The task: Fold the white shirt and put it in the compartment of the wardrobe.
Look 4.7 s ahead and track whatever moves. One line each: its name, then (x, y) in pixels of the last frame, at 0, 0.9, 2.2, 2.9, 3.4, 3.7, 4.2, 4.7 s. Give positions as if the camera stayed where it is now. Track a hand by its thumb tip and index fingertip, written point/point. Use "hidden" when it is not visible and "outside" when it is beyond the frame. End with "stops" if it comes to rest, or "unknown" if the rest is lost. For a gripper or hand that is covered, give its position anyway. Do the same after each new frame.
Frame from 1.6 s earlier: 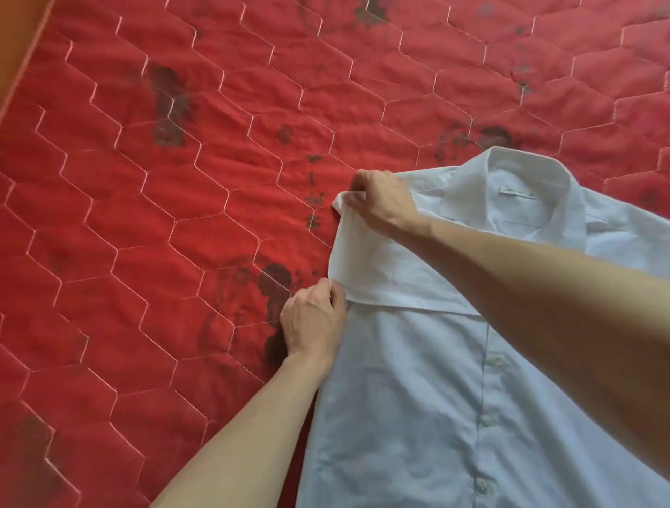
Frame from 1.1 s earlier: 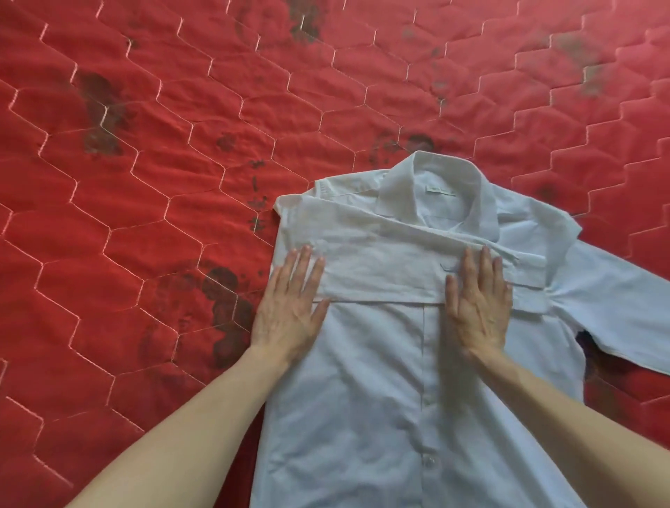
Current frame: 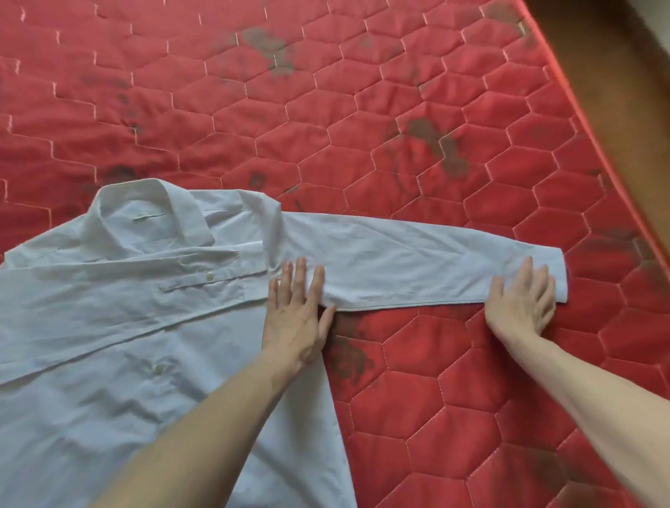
white button-up shirt: (173, 377) (119, 416) (149, 384) (139, 381) (160, 379) (155, 385) (175, 396) (170, 395)
left hand: (330, 304)/(316, 265) (212, 216)/(252, 238) (6, 320)/(9, 322) outside (60, 340)/(32, 309) (92, 397)/(91, 354) outside outside
right hand: (498, 279)/(527, 262) (231, 268)/(241, 246) (266, 220)/(274, 220) (261, 206)/(263, 195) (244, 270)/(261, 228) (231, 290)/(237, 249) (263, 458)/(265, 410) outside

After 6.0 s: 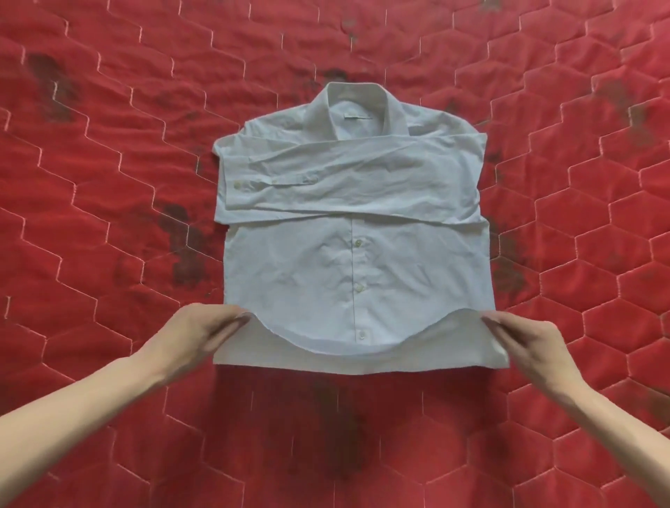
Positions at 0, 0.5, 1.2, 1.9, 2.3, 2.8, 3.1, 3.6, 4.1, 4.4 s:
white button-up shirt: (356, 236) (353, 220) (357, 216) (357, 214) (356, 215) (359, 219) (358, 221) (360, 245) (360, 267) (359, 267)
left hand: (247, 316)/(248, 321) (235, 246)/(237, 245) (235, 224)/(231, 239) (302, 253)/(298, 221) (289, 263)/(282, 228) (272, 337)/(281, 301) (249, 324)/(277, 291) (231, 345)/(252, 312) (335, 379)/(340, 341) (339, 366)/(341, 325)
right hand: (486, 328)/(474, 318) (478, 234)/(476, 231) (484, 227)/(484, 235) (423, 248)/(430, 219) (440, 258)/(449, 225) (452, 331)/(461, 290) (482, 319)/(467, 291) (504, 352)/(480, 318) (393, 367)/(391, 331) (379, 345)/(388, 309)

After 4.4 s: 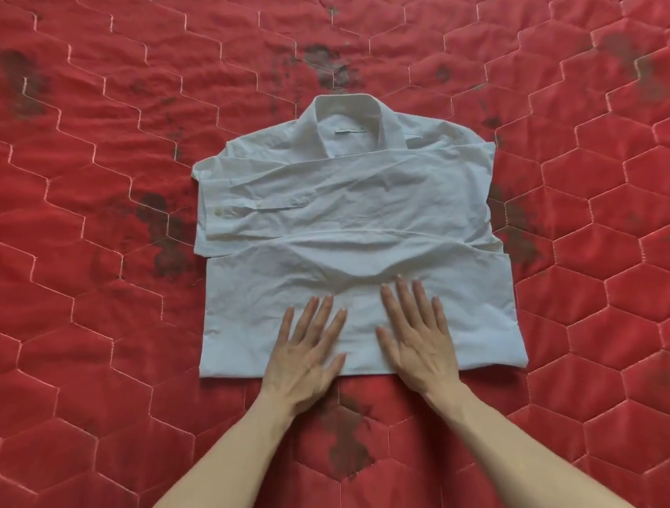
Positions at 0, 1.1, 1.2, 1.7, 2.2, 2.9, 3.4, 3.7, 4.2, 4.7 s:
white button-up shirt: (354, 246) (352, 232) (356, 221) (353, 172) (346, 156) (349, 157) (351, 169) (349, 169) (353, 163) (350, 169)
left hand: (339, 354)/(338, 310) (199, 323)/(232, 306) (193, 310)/(226, 303) (175, 158)/(190, 161) (191, 100)/(196, 116) (218, 97)/(215, 95) (293, 180)/(285, 145) (262, 175)/(248, 142) (304, 161)/(290, 126) (335, 154)/(330, 122)
right hand: (381, 328)/(388, 289) (535, 343)/(508, 319) (542, 321)/(520, 306) (542, 134)/(524, 137) (488, 85)/(490, 103) (480, 85)/(500, 75) (412, 169)/(429, 139) (429, 165)/(449, 135) (406, 150)/(418, 120) (371, 140)/(381, 107)

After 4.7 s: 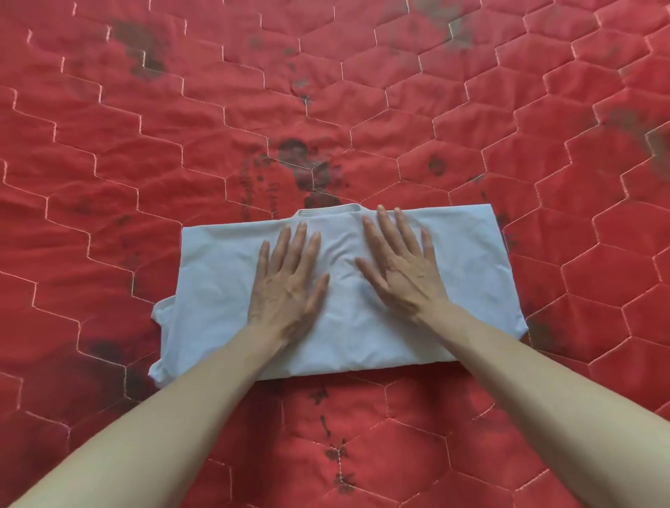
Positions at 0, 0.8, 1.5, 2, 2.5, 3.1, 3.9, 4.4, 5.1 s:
white button-up shirt: (341, 291) (340, 294) (337, 299) (290, 298) (224, 296) (243, 305) (255, 303) stops
left hand: (323, 276)/(313, 235) (415, 335)/(414, 295) (466, 290)/(456, 265) unknown
right hand: (363, 257)/(371, 215) (484, 302)/(515, 296) (481, 293)/(465, 293) unknown

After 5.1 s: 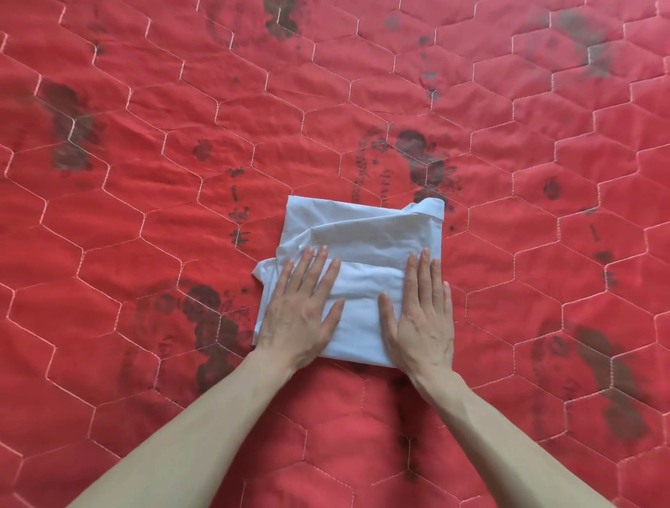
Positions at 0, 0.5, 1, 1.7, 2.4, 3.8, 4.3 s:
white button-up shirt: (358, 281) (358, 281) (357, 282) (367, 325) hidden hidden hidden
left hand: (338, 298)/(332, 260) (331, 274)/(315, 234) (311, 268)/(269, 263) (314, 298)/(313, 298) unknown
right hand: (388, 295)/(418, 258) (388, 249)/(413, 214) (409, 281)/(451, 250) (412, 298)/(413, 287) unknown

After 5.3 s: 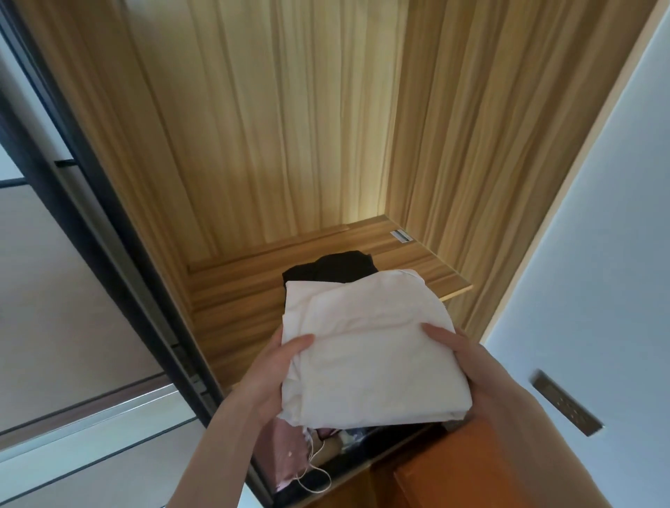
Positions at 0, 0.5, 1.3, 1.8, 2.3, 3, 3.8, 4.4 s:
white button-up shirt: (372, 351) (348, 283) (334, 282) stops
sliding wardrobe door: (68, 325) (68, 325) (68, 325) (68, 325) (68, 325) (68, 325) (68, 325) outside
left hand: (319, 336)/(310, 321) (303, 278)/(292, 264) (298, 277)/(290, 270) (315, 284)/(305, 271) (307, 300)/(296, 290) (253, 380)/(244, 356) outside outside
right hand: (421, 326)/(417, 319) (382, 258)/(383, 250) (360, 259)/(363, 252) (361, 270)/(364, 256) (349, 292)/(352, 274) (320, 370)/(336, 333) outside/(108, 442) outside

